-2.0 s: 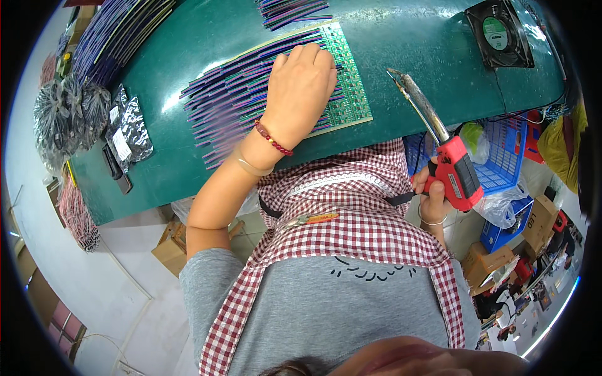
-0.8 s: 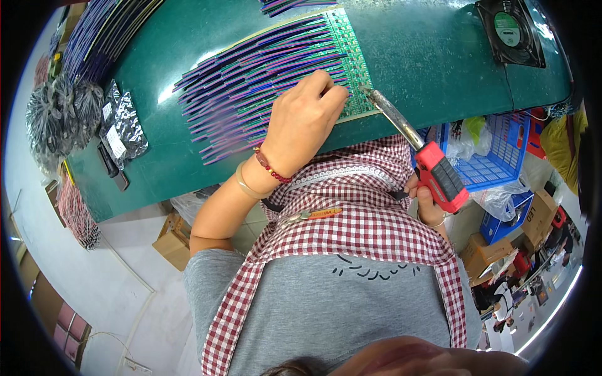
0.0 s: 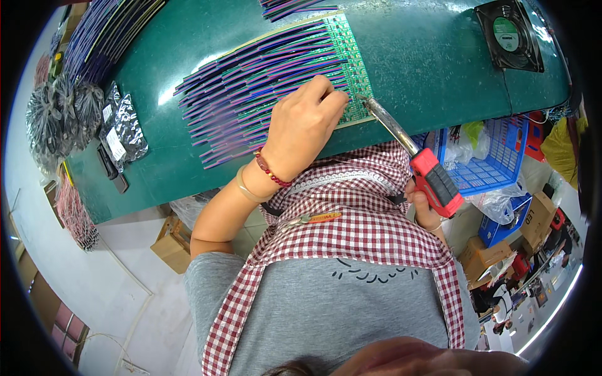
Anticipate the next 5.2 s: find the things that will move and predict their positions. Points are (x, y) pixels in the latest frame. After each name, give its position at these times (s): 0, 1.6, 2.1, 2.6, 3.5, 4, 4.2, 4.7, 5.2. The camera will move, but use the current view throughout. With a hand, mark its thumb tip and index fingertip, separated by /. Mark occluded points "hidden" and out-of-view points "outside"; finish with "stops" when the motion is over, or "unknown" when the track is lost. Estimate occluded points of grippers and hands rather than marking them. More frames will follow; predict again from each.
red soldering gun: (427, 167) (428, 172) (432, 172) (431, 171) (430, 172) (458, 162) (460, 166) (434, 168) (426, 171)
right hand: (409, 193)/(408, 186) (411, 196)/(410, 191) (411, 197)/(411, 190) (409, 197)/(411, 190) (411, 198)/(411, 189) (440, 190)/(440, 159) (444, 194)/(441, 161) (421, 197)/(416, 177) (408, 196)/(408, 188)

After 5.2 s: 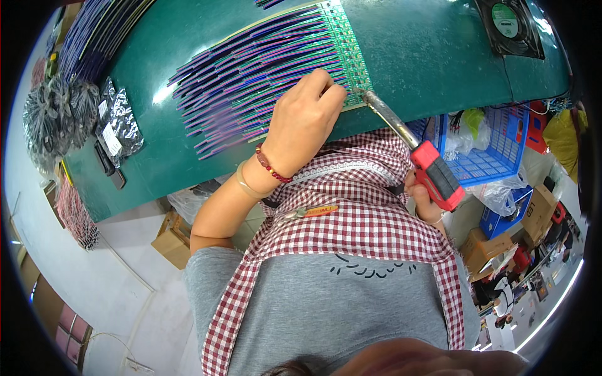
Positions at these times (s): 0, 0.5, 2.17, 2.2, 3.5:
red soldering gun: (427, 160) (430, 161) (431, 165) (431, 165) (463, 152)
left hand: (338, 100)/(338, 95) (339, 100)/(339, 95) (339, 99)/(338, 96) (339, 99)/(338, 96) (328, 84)/(328, 79)
right hand: (409, 186)/(409, 177) (411, 186)/(411, 178) (410, 190)/(411, 180) (410, 190)/(412, 180) (455, 185)/(442, 150)

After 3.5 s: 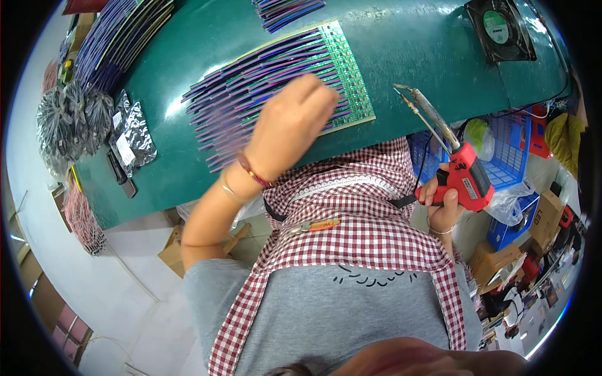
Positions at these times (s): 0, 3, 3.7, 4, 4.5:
red soldering gun: (462, 163) (425, 182) (451, 177) (435, 178) (431, 177)
right hand: (454, 194)/(442, 161) (410, 207)/(411, 202) (432, 206)/(428, 186) (422, 205)/(420, 186) (414, 202)/(413, 193)

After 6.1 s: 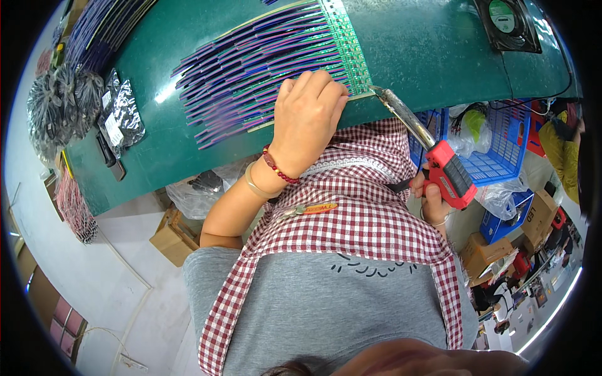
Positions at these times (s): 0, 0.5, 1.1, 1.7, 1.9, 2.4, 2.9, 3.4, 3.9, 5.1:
red soldering gun: (441, 159) (459, 155) (441, 158) (427, 160) (441, 162) (467, 156) (556, 100) (562, 116) (560, 144) (558, 181)
green circuit panel with purple wires: (272, 69) (272, 69) (272, 69) (272, 69) (272, 69) (275, 68) (282, 72) (277, 79) (88, 18) (75, 9)
right hand: (426, 188)/(421, 169) (446, 181)/(439, 155) (431, 186)/(423, 164) (412, 186)/(409, 177) (424, 188)/(418, 174) (460, 185)/(448, 151) (550, 103)/(543, 91) (552, 105)/(549, 97) (554, 142)/(550, 128) (551, 185)/(550, 164)

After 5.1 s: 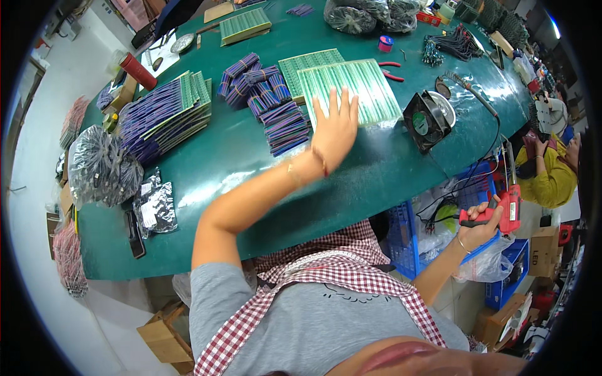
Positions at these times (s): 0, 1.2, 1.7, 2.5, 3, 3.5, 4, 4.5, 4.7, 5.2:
red soldering gun: (509, 200) (497, 193) (500, 193) (472, 169) (438, 170) (413, 163) (396, 168) (399, 168) (401, 163) (385, 173)
bare green circuit panel: (350, 94) (319, 191) stops
small bunch of purple wires: hidden hidden hidden (303, 145) (302, 146) (301, 140) (308, 192) (308, 190) (302, 193) (302, 193)
left hand: (346, 122)/(351, 98) outside (309, 160)/(311, 147) (305, 143)/(304, 125) (299, 138)/(296, 135) (297, 140)/(301, 133) (308, 202)/(309, 186) (312, 190)/(307, 187) (301, 185)/(295, 185) (296, 185)/(295, 183)
right hand: (502, 208)/(497, 196) (493, 201)/(486, 190) (493, 200)/(484, 186) (470, 184)/(456, 171) (439, 188)/(421, 176) (413, 180)/(395, 172) (396, 184)/(379, 178) (402, 182)/(385, 176) (404, 179)/(385, 173) (390, 187)/(371, 184)

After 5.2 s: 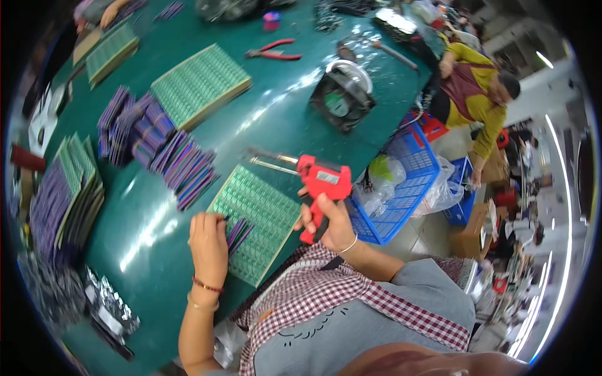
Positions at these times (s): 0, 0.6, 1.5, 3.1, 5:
red soldering gun: (317, 175) (339, 160) (335, 155) (275, 210) (281, 219)
small bunch of purple wires: (236, 238) (241, 219) (236, 227) (210, 273) (210, 273)
single purple wire lead: (224, 220) hidden hidden (197, 229) (197, 230)
left hand: (223, 222)/(221, 222) (250, 220)/(239, 210) (254, 219)/(252, 210) (196, 234)/(192, 234) (197, 234)/(193, 235)
right hand: (328, 191)/(304, 190) (346, 181)/(318, 178) (344, 172)/(319, 169) (283, 239)/(278, 224) (287, 253)/(287, 243)

